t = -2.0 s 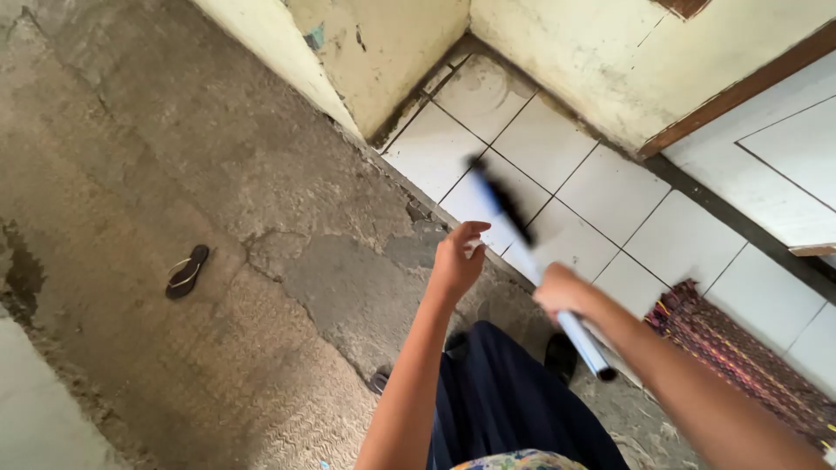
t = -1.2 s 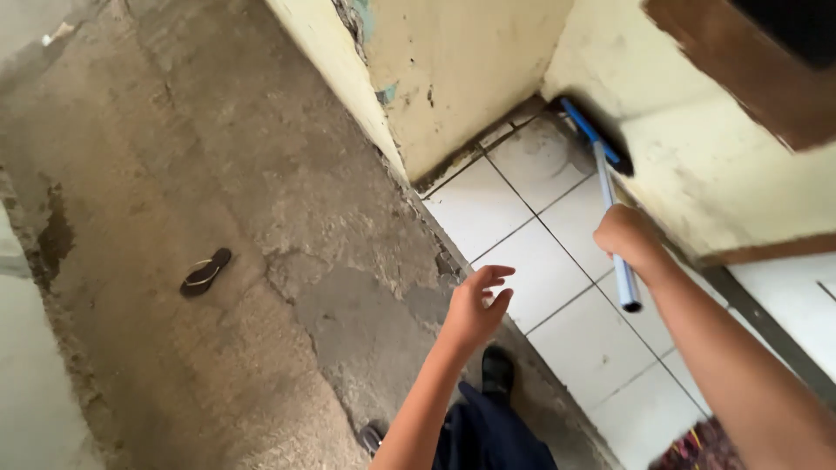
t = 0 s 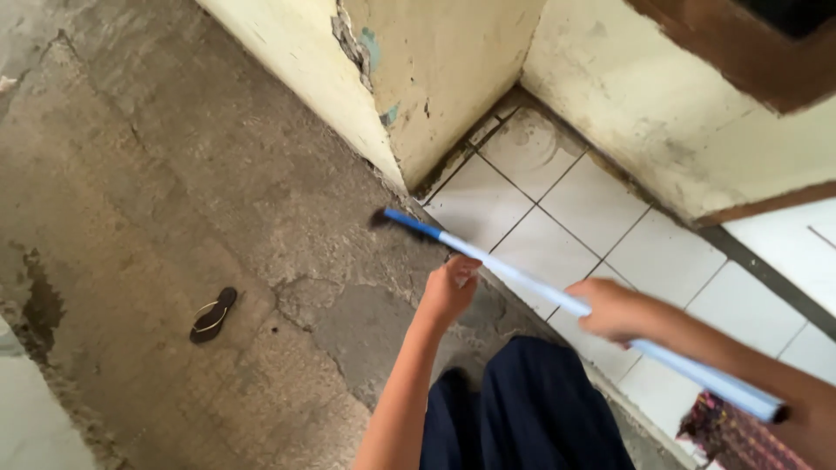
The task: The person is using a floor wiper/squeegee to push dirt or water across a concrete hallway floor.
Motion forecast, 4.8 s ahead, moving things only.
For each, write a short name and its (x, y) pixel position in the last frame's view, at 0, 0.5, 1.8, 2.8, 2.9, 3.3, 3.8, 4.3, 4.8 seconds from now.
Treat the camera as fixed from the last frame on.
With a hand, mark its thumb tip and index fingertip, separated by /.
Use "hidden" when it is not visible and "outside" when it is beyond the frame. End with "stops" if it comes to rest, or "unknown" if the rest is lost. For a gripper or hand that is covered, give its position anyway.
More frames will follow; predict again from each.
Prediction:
blue broom with black bristles: (536, 285) (520, 305) (594, 198) (698, 302) (695, 325) (769, 440) (739, 424) (690, 416) (646, 469)
left hand: (472, 277)/(476, 262) (458, 298)/(465, 283) (498, 267)/(506, 252) (630, 333)/(647, 325) (628, 347)/(645, 340) (675, 405)/(691, 401) (667, 417)/(678, 414) (622, 402)/(645, 404) (587, 382)/(613, 383)
right hand: (588, 319)/(564, 299) (540, 341)/(543, 336) (619, 242)/(613, 231) (693, 351)/(696, 335) (690, 368)/(694, 359) outside outside/(745, 452) (672, 460)/(678, 450) outside

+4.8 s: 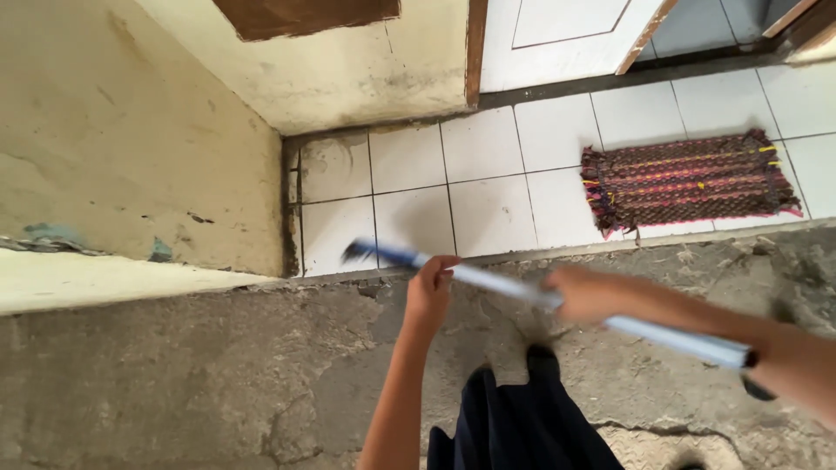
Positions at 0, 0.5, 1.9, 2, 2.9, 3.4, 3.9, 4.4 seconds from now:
blue broom with black bristles: (522, 290) (618, 333) outside outside outside outside outside outside
black flip-flop with white lettering: (762, 384) (762, 384) (762, 384) (762, 384) (762, 384) (773, 454) outside outside
left hand: (439, 278)/(453, 261) (501, 298)/(528, 285) outside outside outside outside outside outside
right hand: (561, 314)/(542, 295) (656, 366)/(650, 360) outside outside (736, 360)/(743, 363) (746, 430)/(744, 437) outside (658, 457)/outside

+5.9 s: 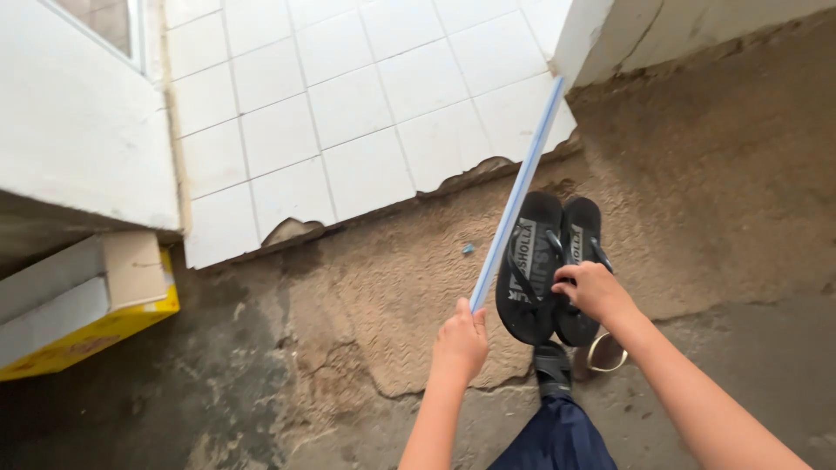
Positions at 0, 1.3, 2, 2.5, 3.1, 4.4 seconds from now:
blue broom with black bristles: (483, 285) (637, 229) (620, 322) (719, 291) outside outside
black flip-flop with white lettering: (581, 265) (658, 135) stops
black flip-flop with white lettering: (529, 268) (617, 148) stops
brown flip-flop with gold straps: (601, 355) (601, 355) (601, 355) (681, 349) outside outside
left hand: (482, 308)/(468, 311) (630, 255)/(608, 251) (624, 328)/(608, 329) (713, 306)/(695, 306) outside outside
right hand: (555, 289)/(558, 279) (676, 258)/(671, 253) (588, 381)/(591, 358) (674, 327)/(674, 330) outside outside

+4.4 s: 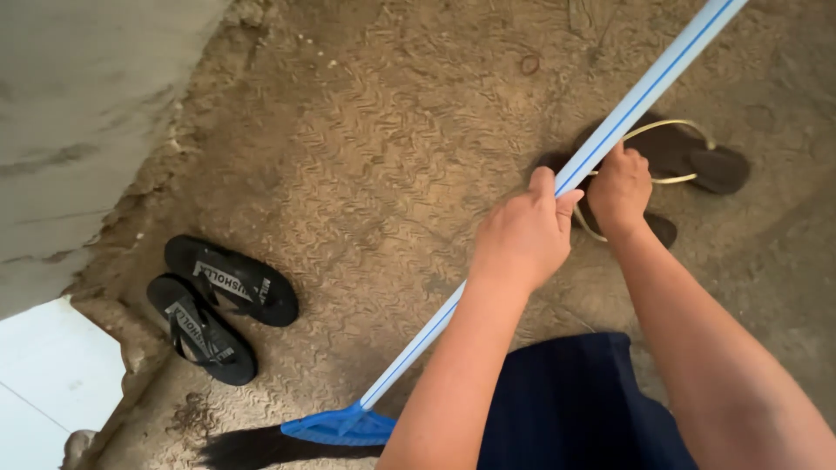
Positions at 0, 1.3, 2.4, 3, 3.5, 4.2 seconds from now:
blue broom with black bristles: (555, 193) outside outside outside outside outside
left hand: (572, 190)/(543, 194) outside outside outside outside outside
right hand: (601, 169)/(606, 153) outside outside outside outside outside

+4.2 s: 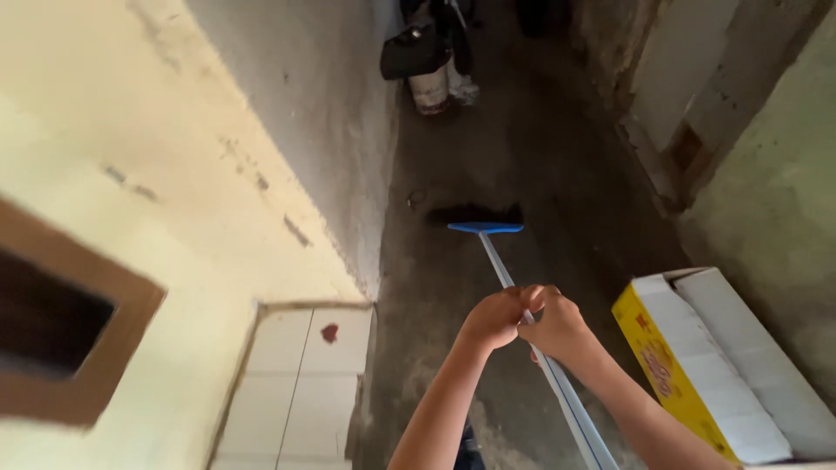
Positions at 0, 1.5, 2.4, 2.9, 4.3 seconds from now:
blue broom with black bristles: (520, 303) (483, 123) (499, 132) (499, 205) (548, 181)
left hand: (523, 315)/(532, 302) (480, 131)/(488, 130) (483, 143)/(494, 141) (480, 204)/(485, 210) (516, 177)/(531, 187)
right hand: (523, 329)/(535, 307) (476, 135)/(475, 139) (483, 137)/(478, 141) (473, 196)/(467, 201) (525, 174)/(521, 170)

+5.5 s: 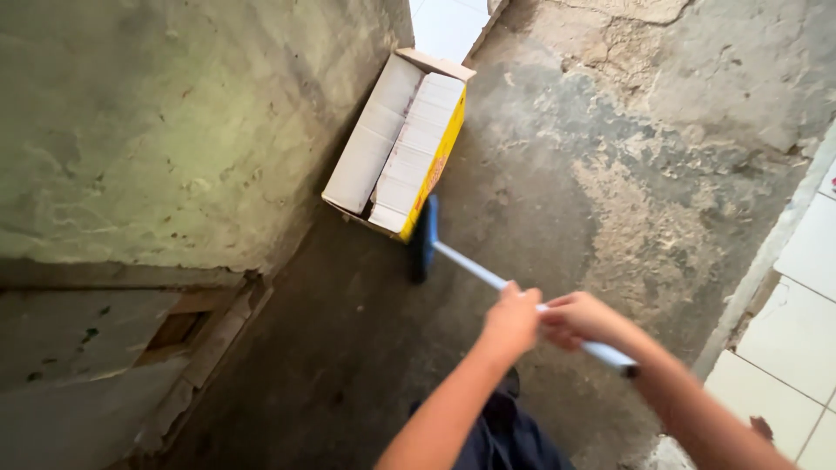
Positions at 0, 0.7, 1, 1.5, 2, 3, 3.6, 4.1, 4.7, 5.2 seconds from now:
blue broom with black bristles: (503, 286) (526, 189) (514, 194) (538, 117) (582, 45) (640, 34) (673, 13) (575, 256) (581, 189) (577, 318)
left hand: (535, 321)/(533, 302) (542, 229)/(547, 214) (499, 204)/(510, 183) (503, 152)/(515, 130) (547, 95)/(554, 62) (603, 108)/(609, 91) (637, 60)/(685, 35) (534, 256)/(555, 273) (529, 200)/(542, 205) (522, 320)/(534, 334)
right hand: (540, 312)/(539, 321) (531, 231)/(531, 245) (530, 229)/(533, 234) (549, 145)/(551, 153) (577, 85)/(576, 93) (664, 56)/(655, 60) (641, 49)/(653, 64) (530, 261)/(517, 264) (539, 191)/(528, 190) (522, 303)/(514, 301)

